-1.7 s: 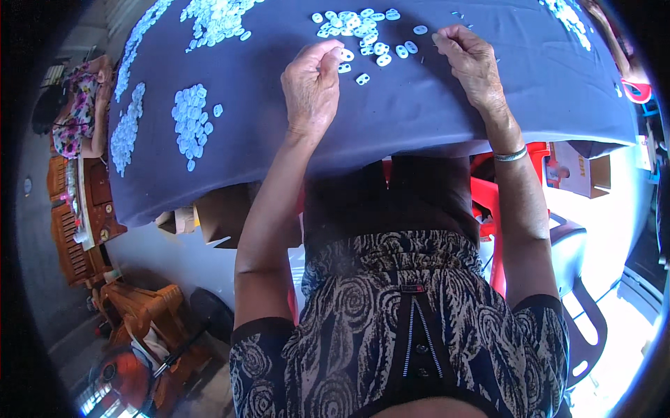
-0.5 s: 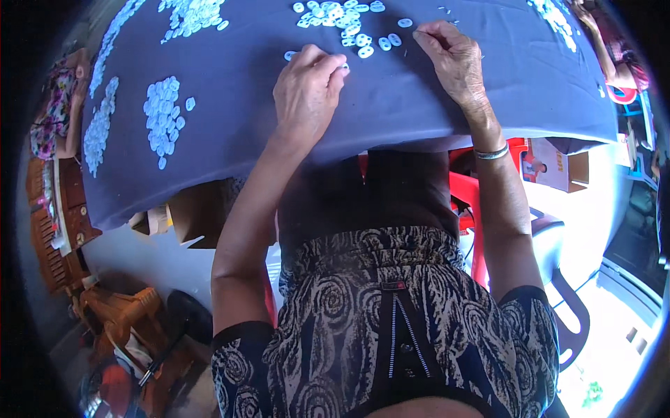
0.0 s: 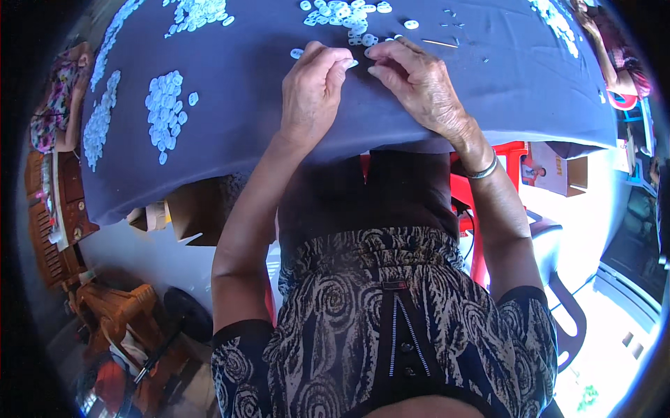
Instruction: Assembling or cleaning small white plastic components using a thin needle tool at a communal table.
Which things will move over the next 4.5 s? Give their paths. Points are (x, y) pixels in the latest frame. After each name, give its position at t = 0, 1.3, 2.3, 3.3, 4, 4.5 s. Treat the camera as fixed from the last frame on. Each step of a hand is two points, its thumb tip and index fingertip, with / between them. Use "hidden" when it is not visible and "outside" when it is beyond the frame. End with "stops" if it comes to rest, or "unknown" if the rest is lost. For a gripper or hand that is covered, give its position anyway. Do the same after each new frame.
white rectangular two-hole plastic piece: (351, 64) (367, 69) (363, 71) (371, 79) (377, 82) (378, 83)
left hand: (348, 64)/(348, 58) (357, 58)/(365, 37) (366, 73)/(364, 61) (371, 81)/(370, 73) (375, 86)/(370, 59) (378, 86)/(372, 59)
right hand: (376, 68)/(375, 51) (370, 55)/(362, 67) (373, 66)/(368, 71) (414, 52)/(419, 47) (381, 65)/(374, 62) (381, 71)/(374, 69)

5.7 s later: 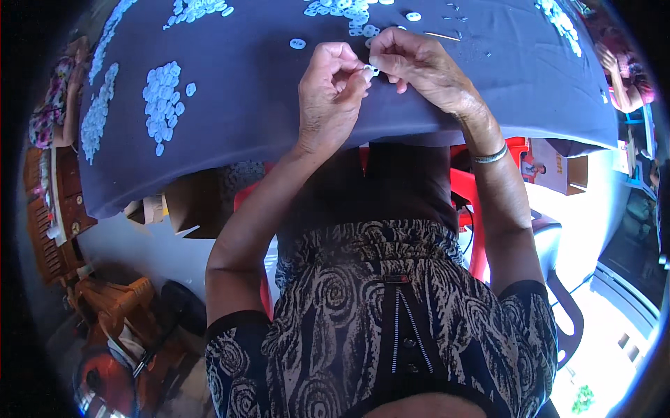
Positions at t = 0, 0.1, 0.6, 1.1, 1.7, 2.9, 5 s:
white rectangular two-hole plastic piece: (372, 71) (371, 69) (309, 34) (260, 59) (290, 47) (344, 60) (344, 60)
white oval two-hole plastic piece: (297, 44) (297, 44) (297, 44) (297, 44) (308, 37) (376, 39) outside
tiny metal pin: hidden (373, 59) (308, 25) (257, 51) (288, 37) hidden (345, 51)
left hand: (371, 74)/(360, 60) (369, 72)/(355, 57) (307, 36)/(293, 22) (260, 62)/(246, 52) (290, 50)/(276, 37) (342, 66)/(329, 49) (346, 64)/(332, 46)
right hand: (375, 62)/(370, 58) (380, 53)/(371, 51) (382, 51)/(376, 52) (319, 30)/(317, 27) (316, 39)/(319, 30) (387, 47)/(376, 36) outside

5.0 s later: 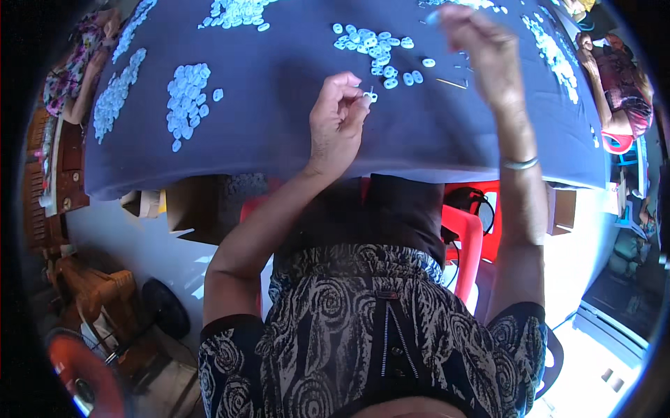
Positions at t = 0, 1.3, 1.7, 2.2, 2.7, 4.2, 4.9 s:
white rectangular two-hole plastic piece: (370, 97) (381, 106) (381, 104) (381, 108) (386, 112) hidden (366, 113)
white oval two-hole plastic piece: (432, 18) (383, 88) (380, 93) (382, 99) (387, 104) hidden (365, 111)
left hand: (370, 101)/(361, 82) (381, 104)/(370, 80) (376, 103)/(368, 79) (377, 106)/(367, 81) (379, 104)/(375, 80) (370, 117)/(376, 91) (356, 106)/(355, 80)
right hand: (458, 26)/(447, 16) (390, 85)/(383, 80) (387, 88)/(381, 83) (385, 114)/(381, 95) (385, 115)/(381, 97) (364, 129)/(382, 118) (369, 125)/(383, 106)

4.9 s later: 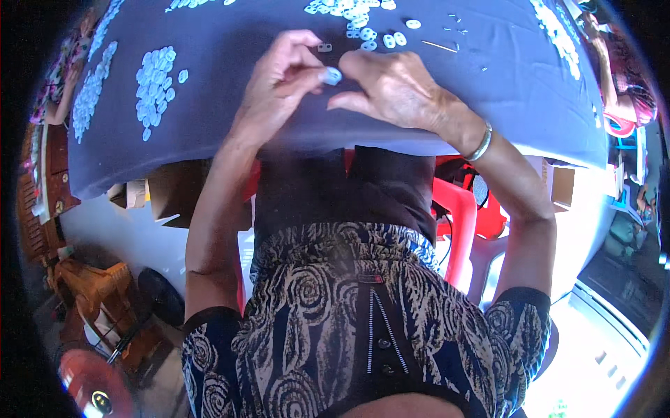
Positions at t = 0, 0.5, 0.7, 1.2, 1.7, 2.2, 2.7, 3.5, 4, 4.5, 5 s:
white rectangular two-hole plastic piece: (331, 76) (207, 65) hidden hidden hidden (204, 65) stops
white oval two-hole plastic piece: (331, 75) (207, 65) hidden hidden hidden (204, 65) stops
white oval two-hole plastic piece: (368, 46) (368, 46) (370, 46) (355, 74) stops
white rectangular two-hole plastic piece: (353, 32) (353, 32) (353, 32) (353, 32) (353, 33) (342, 39) (327, 48) (327, 59) (324, 56) (325, 58) (330, 63)
left hand: (324, 72)/(322, 43) (200, 59)/(200, 52) (218, 45)/(215, 34) (327, 73)/(331, 55) (326, 66)/(325, 51) (289, 40)/(297, 83) (318, 48)/(313, 37) (319, 63)/(317, 29) (319, 60)/(311, 29) (323, 58)/(314, 36) (325, 61)/(330, 46)
right hand: (340, 91)/(356, 69) (400, 41)/(399, 35) (381, 46)/(378, 36) (367, 73)/(366, 57) (361, 33)/(363, 25) (353, 40)/(355, 39) (341, 52)/(341, 45) (339, 57)/(334, 52) (337, 56)/(334, 55) (338, 58)/(333, 55) (333, 66)/(334, 56)

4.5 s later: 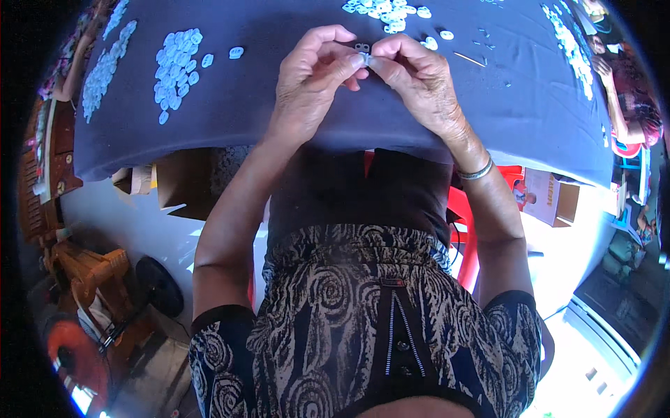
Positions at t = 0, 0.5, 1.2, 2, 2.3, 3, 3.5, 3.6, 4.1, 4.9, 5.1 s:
white rectangular two-hole plastic piece: (362, 47) (362, 47) (362, 47) (362, 47) (361, 47) (389, 52) (403, 62) stops
white oval two-hole plastic piece: (392, 79) (392, 79) (392, 79) (392, 79) (392, 79) (392, 79) (392, 79) (390, 79) (391, 73) (392, 64) (391, 62)
white rectangular two-hole plastic piece: (364, 60) (369, 65) (369, 58) (329, 39) (330, 43) (337, 48) (346, 51) (343, 51) (347, 52) (382, 77) (384, 78)
left hand: (360, 59)/(352, 36) (362, 62)/(366, 48) (359, 59)/(365, 51) (331, 44)/(333, 34) (331, 46)/(331, 37) (341, 50)/(329, 31) (350, 54)/(338, 32) (348, 53)/(336, 32) (351, 56)/(339, 34) (383, 80)/(376, 50) (382, 82)/(376, 52)
right hand: (375, 61)/(370, 57) (370, 69)/(371, 59) (376, 67)/(376, 55) (403, 37)/(402, 33) (370, 45)/(367, 36) (394, 48)/(391, 43) (412, 55)/(411, 47) (402, 72)/(400, 64) (396, 77)/(405, 71) (400, 60)/(391, 58) (397, 57)/(389, 58)

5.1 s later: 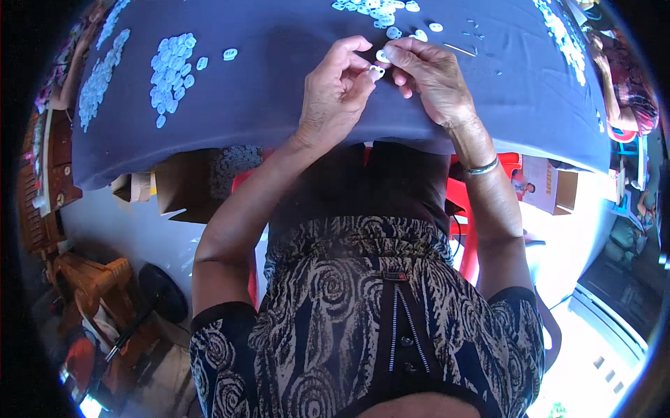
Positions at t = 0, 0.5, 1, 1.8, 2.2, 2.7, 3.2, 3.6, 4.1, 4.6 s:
white oval two-hole plastic piece: (383, 55) (384, 55) (380, 71) stops
white rectangular two-hole plastic piece: (377, 72) (376, 71) (364, 68) (368, 68) (373, 68) (377, 69) (372, 73) (372, 71) (365, 62) (358, 56)
left hand: (376, 76)/(368, 47) (375, 75)/(368, 48) (363, 71)/(355, 47) (371, 72)/(363, 49) (376, 72)/(369, 45) (375, 73)/(369, 46) (372, 72)/(363, 41) (373, 73)/(363, 47) (365, 64)/(354, 41) (360, 62)/(347, 39)
right hand: (389, 51)/(381, 53) (389, 50)/(385, 50) (455, 35)/(460, 31) (449, 37)/(448, 38) (381, 53)/(374, 51) (381, 57)/(373, 56) (376, 61)/(375, 59) (375, 56)/(374, 54) (406, 53)/(404, 46) (384, 75)/(382, 63)

